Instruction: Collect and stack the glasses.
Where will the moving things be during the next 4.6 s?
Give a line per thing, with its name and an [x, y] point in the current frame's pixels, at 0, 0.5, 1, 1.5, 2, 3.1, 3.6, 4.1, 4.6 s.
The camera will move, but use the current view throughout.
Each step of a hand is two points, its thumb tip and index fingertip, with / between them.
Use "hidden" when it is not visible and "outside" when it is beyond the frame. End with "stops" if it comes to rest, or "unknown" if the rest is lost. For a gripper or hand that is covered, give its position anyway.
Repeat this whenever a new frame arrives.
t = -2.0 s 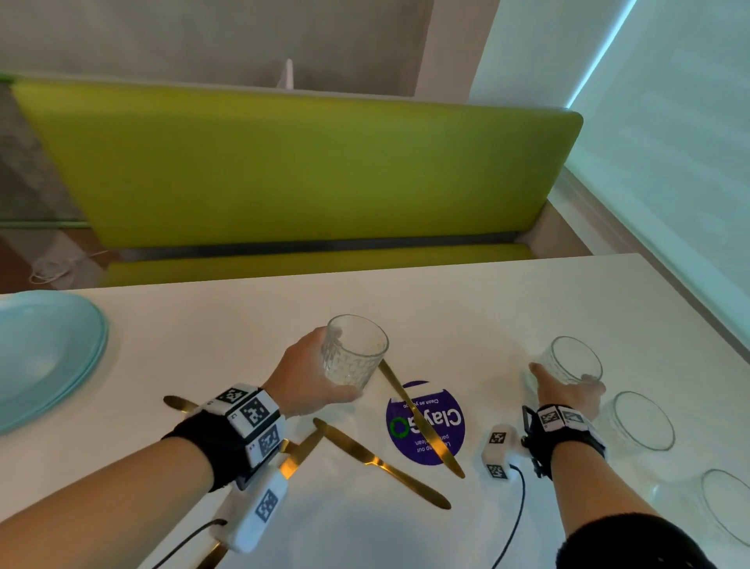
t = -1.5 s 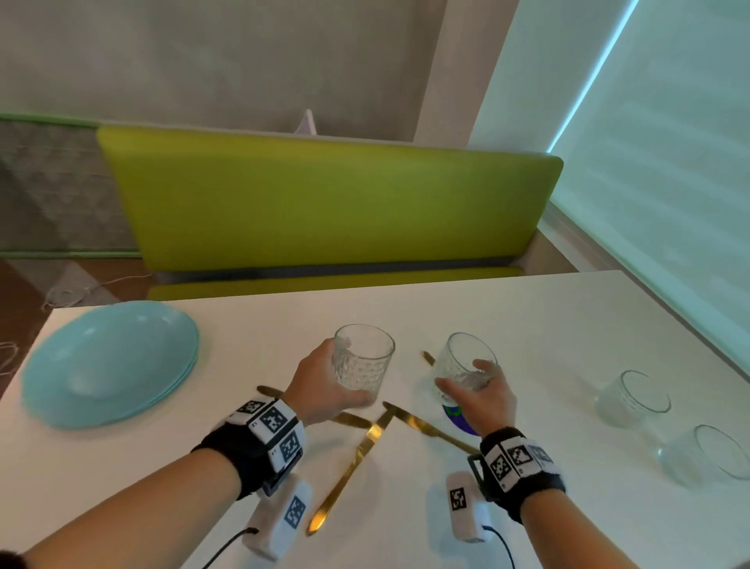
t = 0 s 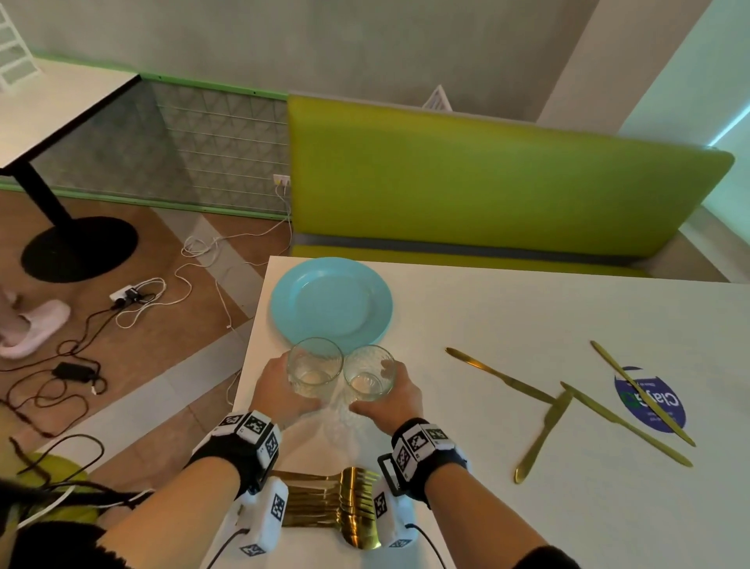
clear textured glass: outside outside outside outside outside outside outside [741, 385] [716, 384]
left hand: [336, 398]/[308, 371] [323, 401]/[282, 344] [394, 347]/[371, 297] [682, 371]/[676, 361] [719, 365]/[708, 360] outside outside/[736, 374] outside/[712, 372] [723, 430]/[690, 377]
right hand: [352, 403]/[384, 363] [356, 400]/[391, 356] [454, 415]/[474, 374] [743, 488]/outside outside outside outside outside outside

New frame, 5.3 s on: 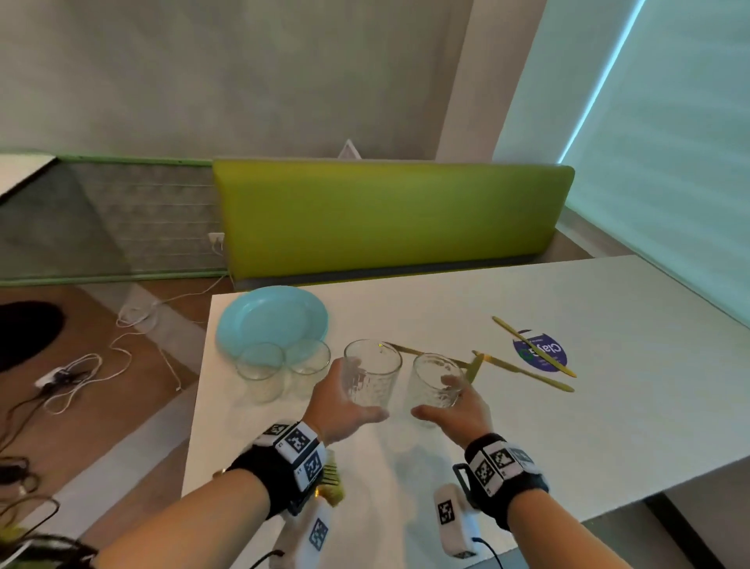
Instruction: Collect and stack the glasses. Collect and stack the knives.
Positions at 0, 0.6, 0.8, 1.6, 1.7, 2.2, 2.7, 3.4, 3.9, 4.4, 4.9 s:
clear textured glass: [370, 373] [271, 413] [272, 414] [263, 413] [263, 413] [256, 406] stops
clear textured glass: [432, 384] [333, 399] [329, 399] [316, 404] [315, 404] [312, 393] stops
gold knife: [473, 368] [473, 368] [473, 368] [473, 368] [473, 368] [473, 368] [473, 368] [475, 368] [481, 375] [480, 372] [463, 337]
gold knife: [524, 372] [524, 372] [524, 372] [524, 372] [524, 372] [524, 372] [524, 372] [524, 372] [509, 372] [503, 370] [502, 367]
left hand: [388, 413]/[360, 363] [287, 454]/[264, 404] [294, 452]/[266, 403] [276, 450]/[248, 408] [275, 448]/[245, 408] [286, 442]/[211, 389] [326, 332]/[318, 316] [469, 395]/[453, 384] [457, 398]/[450, 392] [461, 387]/[457, 387] [454, 357]/[456, 358]
right hand: [414, 412]/[441, 384] [321, 434]/[345, 394] [316, 433]/[340, 392] [300, 440]/[331, 394] [300, 440]/[329, 394] [311, 445]/[341, 388] [405, 420]/[420, 393] [528, 394]/[534, 389] [538, 380]/[537, 373] [536, 374]/[531, 378] [535, 372]/[531, 375]

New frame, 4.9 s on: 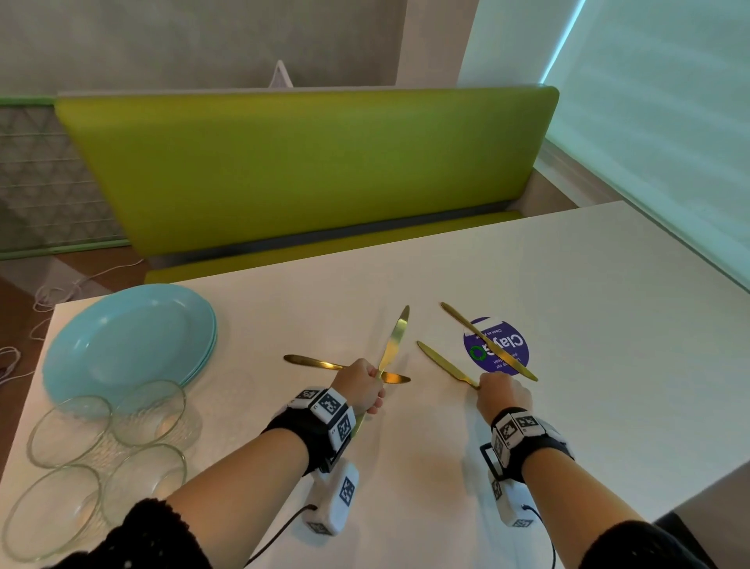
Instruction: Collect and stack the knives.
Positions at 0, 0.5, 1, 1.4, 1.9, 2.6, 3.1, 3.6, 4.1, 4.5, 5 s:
gold knife: [389, 352] [377, 340] [370, 334] [337, 323] [308, 313] [334, 326] [394, 330] [397, 329] [359, 334] [359, 331] [362, 327]
gold knife: [451, 368] [433, 354] [374, 343] [343, 318] [314, 311] [339, 323] hidden hidden hidden hidden hidden
gold knife: [333, 367] [333, 367] [333, 367] [352, 369] [357, 369] [361, 382] [365, 374] [366, 373] hidden hidden hidden
gold knife: [489, 341] [489, 341] [489, 341] [489, 341] [489, 341] [489, 341] [489, 341] [489, 341] [489, 341] [454, 319] [438, 335]
left hand: [377, 377]/[381, 378] [377, 360]/[381, 366] [374, 353]/[376, 363] [334, 349]/[342, 354] [302, 337]/[303, 344] [321, 350]/[317, 355] [355, 374]/[365, 385] [364, 376]/[370, 383] [342, 361]/[345, 364] [342, 359]/[347, 361] [343, 357]/[350, 357]
right hand: [487, 383]/[483, 384] [440, 369]/[435, 376] [376, 373]/[370, 377] [360, 362]/[357, 367] [340, 362]/[337, 365] [357, 375]/[351, 372] [364, 363]/[354, 366] [368, 359]/[358, 363] [454, 325]/[454, 316] [474, 332]/[476, 334] [446, 352]/[456, 354]

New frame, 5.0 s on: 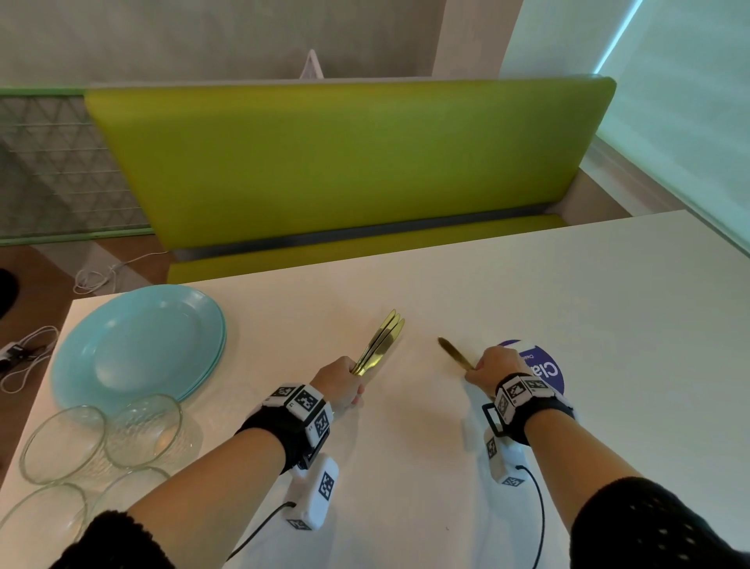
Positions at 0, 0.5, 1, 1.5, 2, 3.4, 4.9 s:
gold knife: [376, 347] [366, 331] [373, 410] outside outside outside hidden
gold knife: [462, 358] [414, 393] [364, 457] hidden hidden hidden hidden
left hand: [355, 377]/[362, 379] [344, 368]/[348, 357] [321, 469]/[335, 482] outside outside outside outside
right hand: [469, 378]/[480, 380] [419, 380]/[410, 378] [339, 470]/[322, 462] outside outside outside [238, 416]/[252, 408]

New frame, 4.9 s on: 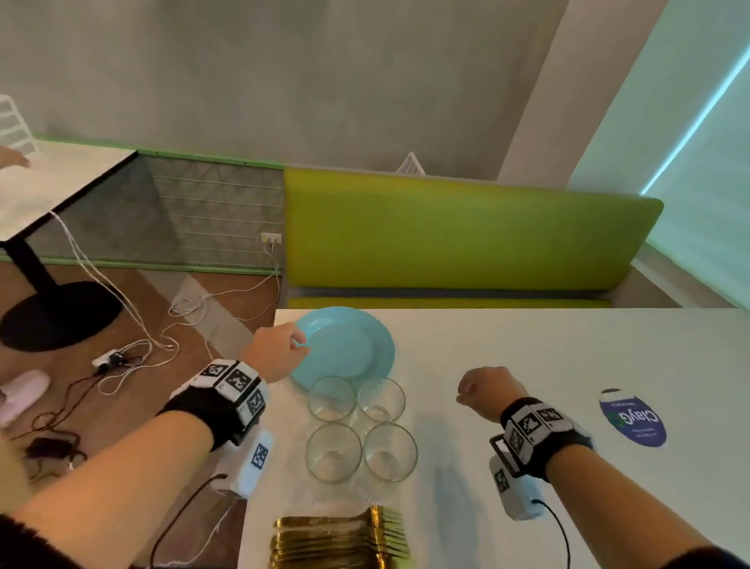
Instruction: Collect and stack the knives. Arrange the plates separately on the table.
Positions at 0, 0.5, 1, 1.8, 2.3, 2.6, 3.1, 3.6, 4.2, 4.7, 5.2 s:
light blue plate: [341, 350] [341, 350] [341, 351] [383, 290] [458, 396] [533, 452] [675, 481] [614, 530] [583, 540] [582, 534] [581, 532]
light blue plate: hidden hidden hidden [382, 355] [442, 486] [513, 533] [514, 433] [450, 387] [450, 399] [463, 407] [475, 415]
light blue plate: hidden hidden hidden [382, 358] [441, 500] [511, 548] [518, 501] [446, 440] [444, 457] [456, 471] [467, 481]
left hand: [304, 344]/[301, 337] [288, 363]/[272, 345] [300, 378]/[293, 372] [333, 299]/[328, 290] [376, 381]/[384, 391] [438, 418]/[447, 424] [463, 407]/[454, 405] [398, 368]/[386, 371] [395, 372]/[390, 376] [410, 374]/[405, 379] [421, 376]/[417, 381]
right hand: [457, 394]/[459, 393] [403, 365]/[410, 357] [380, 371]/[391, 356] [439, 322]/[443, 300] [545, 464]/[547, 437] [639, 535]/[638, 532] outside outside outside outside outside

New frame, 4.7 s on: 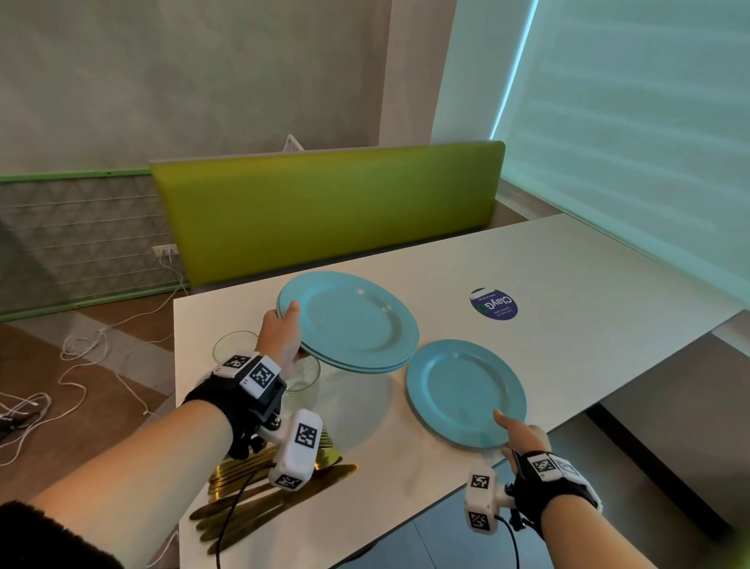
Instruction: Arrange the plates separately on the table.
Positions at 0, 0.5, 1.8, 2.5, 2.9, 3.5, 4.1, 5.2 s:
light blue plate: [348, 319] [356, 321] [451, 321] [533, 302] [577, 324] [581, 336] stops
light blue plate: [353, 370] [360, 372] [441, 380] [466, 288] [445, 275] [453, 272] [465, 271] [478, 275]
left hand: [294, 302]/[297, 313] [303, 300]/[306, 310] [397, 289]/[398, 298] [433, 259]/[439, 272] [402, 252]/[401, 264] [412, 250]/[411, 260] [424, 246]/[422, 257] [438, 248]/[436, 259]
right hand: [490, 411]/[507, 430] [490, 418]/[497, 426] [510, 346]/[505, 339] [584, 316]/[579, 322] [617, 346]/[615, 352] [612, 350]/[604, 364] [600, 347]/[604, 364] [597, 375]/[605, 380]

